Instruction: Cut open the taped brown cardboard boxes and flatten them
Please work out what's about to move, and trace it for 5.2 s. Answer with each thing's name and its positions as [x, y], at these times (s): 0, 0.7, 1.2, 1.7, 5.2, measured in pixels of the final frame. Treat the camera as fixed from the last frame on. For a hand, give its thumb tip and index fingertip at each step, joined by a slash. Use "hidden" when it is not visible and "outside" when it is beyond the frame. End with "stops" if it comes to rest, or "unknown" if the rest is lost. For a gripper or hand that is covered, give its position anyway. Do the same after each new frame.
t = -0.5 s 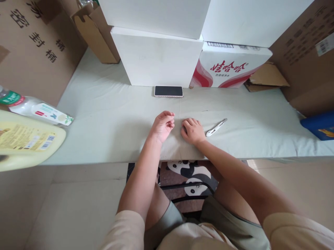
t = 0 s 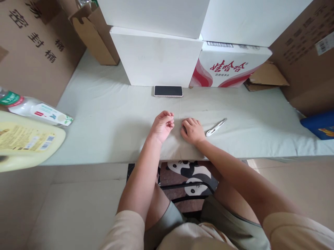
small brown cardboard box: [106, 32] [106, 32] [106, 32] [106, 32] [194, 131]
left hand: [174, 119]/[168, 117] [173, 119]/[167, 116] [164, 120]/[158, 117] [150, 117]/[145, 116] [148, 109]/[155, 107]

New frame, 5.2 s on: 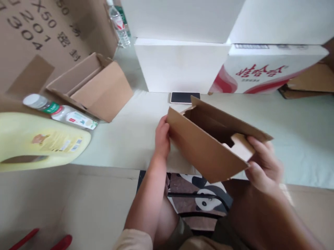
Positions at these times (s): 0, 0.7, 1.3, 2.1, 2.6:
small brown cardboard box: [211, 141] [215, 143] [220, 158] stops
left hand: [167, 121]/[174, 118] [192, 133]/[179, 137] [198, 174]/[187, 166] [198, 169]/[188, 151] [198, 165]/[193, 151]

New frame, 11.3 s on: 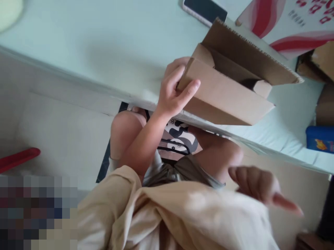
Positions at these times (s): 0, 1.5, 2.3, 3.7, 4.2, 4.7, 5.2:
small brown cardboard box: [230, 80] [196, 84] [195, 81] [183, 41] [184, 31] [192, 49] [195, 61]
left hand: [197, 85]/[198, 75] [195, 57]/[193, 32] [196, 51]/[183, 54] [179, 41]/[158, 44] [177, 36]/[164, 40] [181, 45]/[181, 56] [186, 65]/[181, 65]
right hand: [249, 171]/[239, 175] [252, 89]/[251, 68] [248, 92]/[262, 64] [196, 99]/[197, 87] [199, 92]/[208, 71] [222, 91]/[227, 64] [222, 95]/[216, 77]

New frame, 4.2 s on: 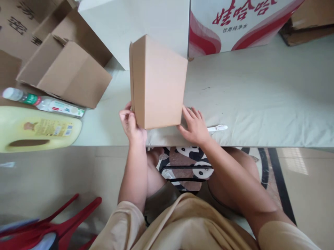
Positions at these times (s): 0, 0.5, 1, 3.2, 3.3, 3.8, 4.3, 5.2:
small brown cardboard box: [158, 85] [168, 90] [175, 95] [183, 109] [183, 109] [186, 109] [185, 109] [183, 107]
white utility knife: [216, 128] [216, 128] [216, 128] [243, 102] [245, 100] [265, 119] [238, 118] [202, 116]
left hand: [133, 112]/[132, 113] [143, 108]/[153, 108] [157, 113]/[157, 112] [185, 151]/[180, 129] [185, 151]/[180, 129] [187, 150]/[180, 128] [186, 151]/[179, 127] [187, 148]/[181, 126]
right hand: [178, 124]/[179, 105] [183, 124]/[181, 101] [185, 127]/[177, 114] [245, 107]/[238, 93] [244, 106]/[238, 93] [260, 106]/[256, 102] unknown

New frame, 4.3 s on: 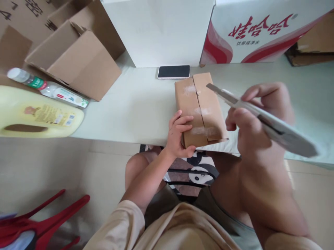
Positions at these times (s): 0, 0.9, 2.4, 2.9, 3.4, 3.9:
small brown cardboard box: [200, 111] [198, 109] [197, 103] [187, 97] [193, 98] [197, 98]
white utility knife: [268, 121] [228, 118] [277, 130] [228, 103] [235, 105] hidden
left hand: [198, 152]/[192, 128] [198, 149]/[193, 127] [189, 142]/[186, 120] [151, 106]/[157, 112] [163, 109]/[160, 113] [170, 114]/[164, 114]

